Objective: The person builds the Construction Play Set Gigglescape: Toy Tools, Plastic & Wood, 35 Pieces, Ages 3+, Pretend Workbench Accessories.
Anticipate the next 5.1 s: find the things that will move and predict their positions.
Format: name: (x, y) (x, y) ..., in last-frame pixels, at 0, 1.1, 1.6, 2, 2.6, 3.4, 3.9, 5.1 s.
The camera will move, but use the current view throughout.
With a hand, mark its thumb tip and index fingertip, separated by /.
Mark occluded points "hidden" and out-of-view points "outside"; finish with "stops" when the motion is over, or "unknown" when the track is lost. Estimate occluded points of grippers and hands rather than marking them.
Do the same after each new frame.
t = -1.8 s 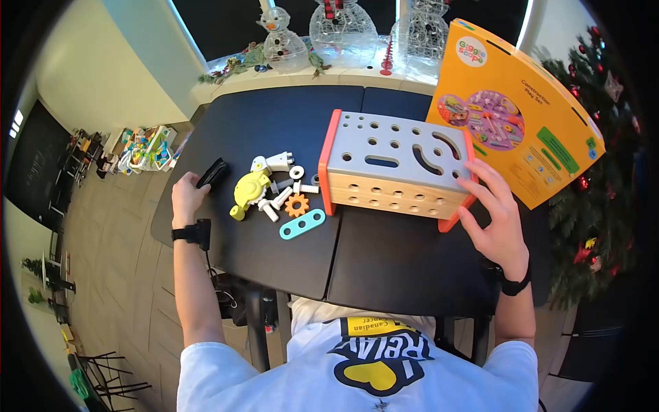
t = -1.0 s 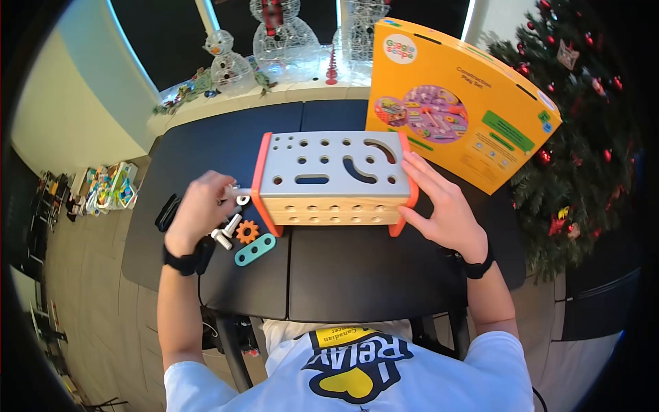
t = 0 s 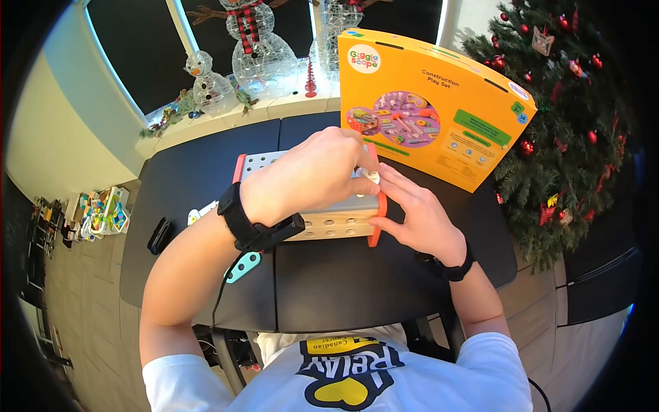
white toy bolt with round head: (371, 177) (366, 181) (366, 181) (363, 185) (361, 187) (361, 191) (364, 183) (362, 190)
left hand: (367, 181)/(373, 172) (357, 181)/(373, 177) (364, 177)/(383, 165) (358, 186)/(372, 178) (358, 188)/(367, 181) (368, 177)/(368, 166) (372, 191)/(374, 179) (357, 189)/(368, 184)

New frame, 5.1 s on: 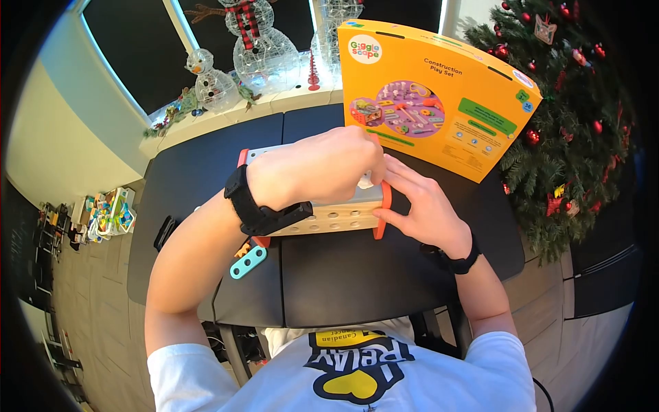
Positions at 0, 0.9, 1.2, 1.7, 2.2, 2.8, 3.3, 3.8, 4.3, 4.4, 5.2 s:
left hand: (361, 181)/(372, 175) (365, 171)/(360, 164) (359, 181)/(370, 176) (365, 177)/(356, 171) (374, 177)/(369, 170) (377, 193)/(379, 184) (367, 194)/(371, 186) (364, 187)/(370, 181) (361, 186)/(357, 180) (374, 195)/(372, 185) (357, 189)/(349, 177)

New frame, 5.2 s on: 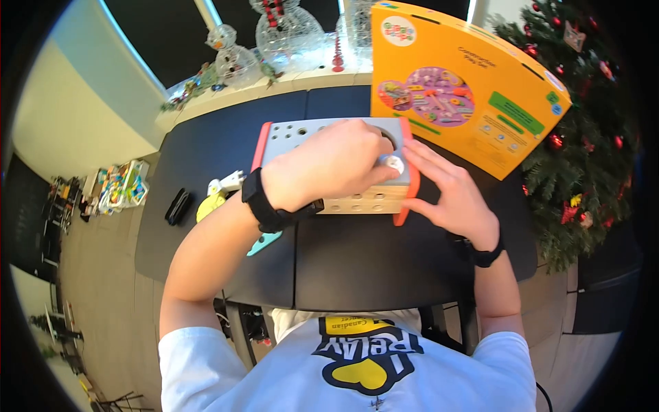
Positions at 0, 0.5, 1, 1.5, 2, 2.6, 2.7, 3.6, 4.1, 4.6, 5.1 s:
wooden toy toolbox workbench with red ends: (338, 169) (337, 176) (342, 172) (342, 172) (341, 172) (344, 170) (344, 170) (354, 152) (358, 173) (362, 174) (359, 189)
white toy bolt with round head: (392, 166) (339, 170) stops
gray toy bolt: hidden (233, 205) (237, 203) (271, 212) (312, 212) (335, 138) stops
left hand: (386, 171)/(377, 158) (232, 177)/(229, 176) (226, 207)/(232, 199) (275, 223)/(272, 203) (339, 215)/(329, 199) (266, 168)/(255, 158) (275, 171)/(264, 162) (287, 166)/(282, 141) (294, 190)/(283, 160) (289, 223)/(292, 163) (298, 231)/(289, 207)
right hand: (410, 203)/(405, 152) (404, 237)/(413, 181) (389, 244)/(405, 193) (384, 244)/(399, 193) (388, 241)/(397, 196) (404, 241)/(415, 212) (398, 252)/(403, 225) (416, 222)/(426, 171) (429, 196)/(430, 166) (432, 196)/(426, 180) (421, 125)/(417, 118)

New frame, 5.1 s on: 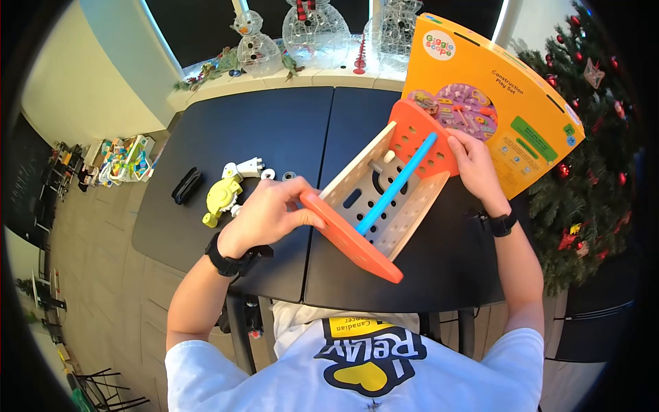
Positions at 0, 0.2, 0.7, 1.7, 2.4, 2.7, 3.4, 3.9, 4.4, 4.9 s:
wooden toy toolbox workbench with red ends: (382, 191) (388, 200) (397, 205) stops
gray toy bolt: (375, 166) (375, 166) (375, 166) (375, 166) (363, 188) (364, 189) (364, 189) (370, 188) stops
gray toy nut: (289, 176) (289, 176) (314, 168) (387, 147) hidden hidden (376, 188) (383, 189) stops
left hand: (325, 224)/(317, 199) (332, 257)/(322, 237) (299, 178)/(299, 170) (382, 161)/(383, 146) (362, 166)/(347, 167) (366, 176)/(350, 180) (366, 174)/(353, 183) stops
right hand: (450, 137)/(445, 130) (436, 130)/(432, 123) (431, 130)/(427, 116) (395, 155)/(386, 134) (424, 161)/(420, 157) (395, 189)/(397, 172) (377, 184)/(382, 183) (383, 186)/(385, 184) (383, 190)/(383, 188) (380, 185)/(383, 188)

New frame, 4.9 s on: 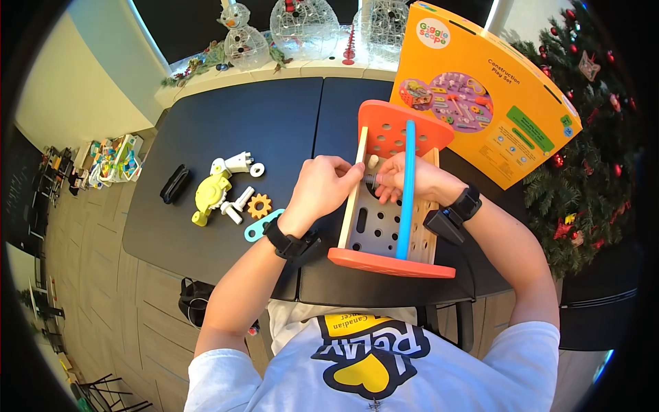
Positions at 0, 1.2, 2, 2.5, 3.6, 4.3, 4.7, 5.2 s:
right hand: (373, 177)/(376, 180) (369, 176)/(373, 184) (367, 169)/(373, 181) (367, 168)/(372, 185) (367, 165)/(372, 182) (368, 159)/(371, 172) (366, 172)/(372, 183) (367, 178)/(370, 178)

